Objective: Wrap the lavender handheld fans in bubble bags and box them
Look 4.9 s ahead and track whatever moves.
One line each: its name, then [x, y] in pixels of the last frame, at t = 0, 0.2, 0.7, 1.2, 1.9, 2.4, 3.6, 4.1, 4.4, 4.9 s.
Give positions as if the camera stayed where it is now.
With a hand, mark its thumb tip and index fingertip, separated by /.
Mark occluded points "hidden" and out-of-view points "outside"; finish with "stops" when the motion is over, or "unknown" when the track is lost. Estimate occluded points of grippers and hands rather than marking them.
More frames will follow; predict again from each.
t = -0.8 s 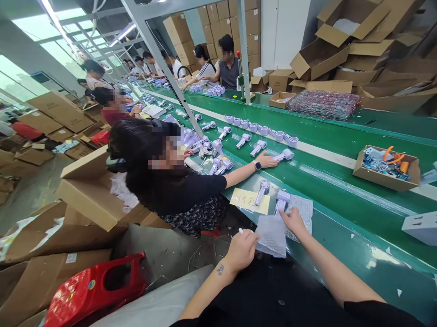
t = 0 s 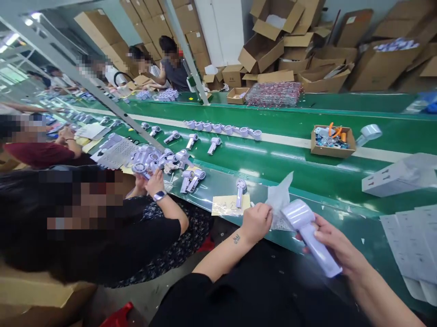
lavender handheld fan: [309, 234] [318, 249] [342, 263] [341, 260] [347, 269] [343, 265] [366, 247] [320, 193] [350, 198] [365, 201]
clear bubble bag: [279, 197] [302, 208] [320, 216] [324, 211] [351, 226] [335, 224] [368, 250] [321, 194] [352, 198] [367, 199]
small white product box: hidden [400, 241] [400, 241] [400, 241] [400, 241] [400, 241] [400, 241] [364, 213] [324, 204] [319, 210]
left hand: [268, 213]/[271, 213] [291, 217]/[292, 217] [307, 226]/[308, 222] [321, 230]/[322, 227] [331, 233]/[337, 234] [339, 249]/[347, 249] [363, 230]/[357, 229] [311, 176]/[302, 177] [340, 186]/[328, 181] [370, 199]/[362, 193]
right hand: [310, 230]/[300, 212] [319, 248]/[307, 221] [344, 260]/[323, 225] [336, 247]/[334, 239] [349, 254]/[349, 255] [345, 250]/[348, 252] outside [412, 256]/[394, 239] [346, 222]/[346, 211] [334, 219]/[337, 210]

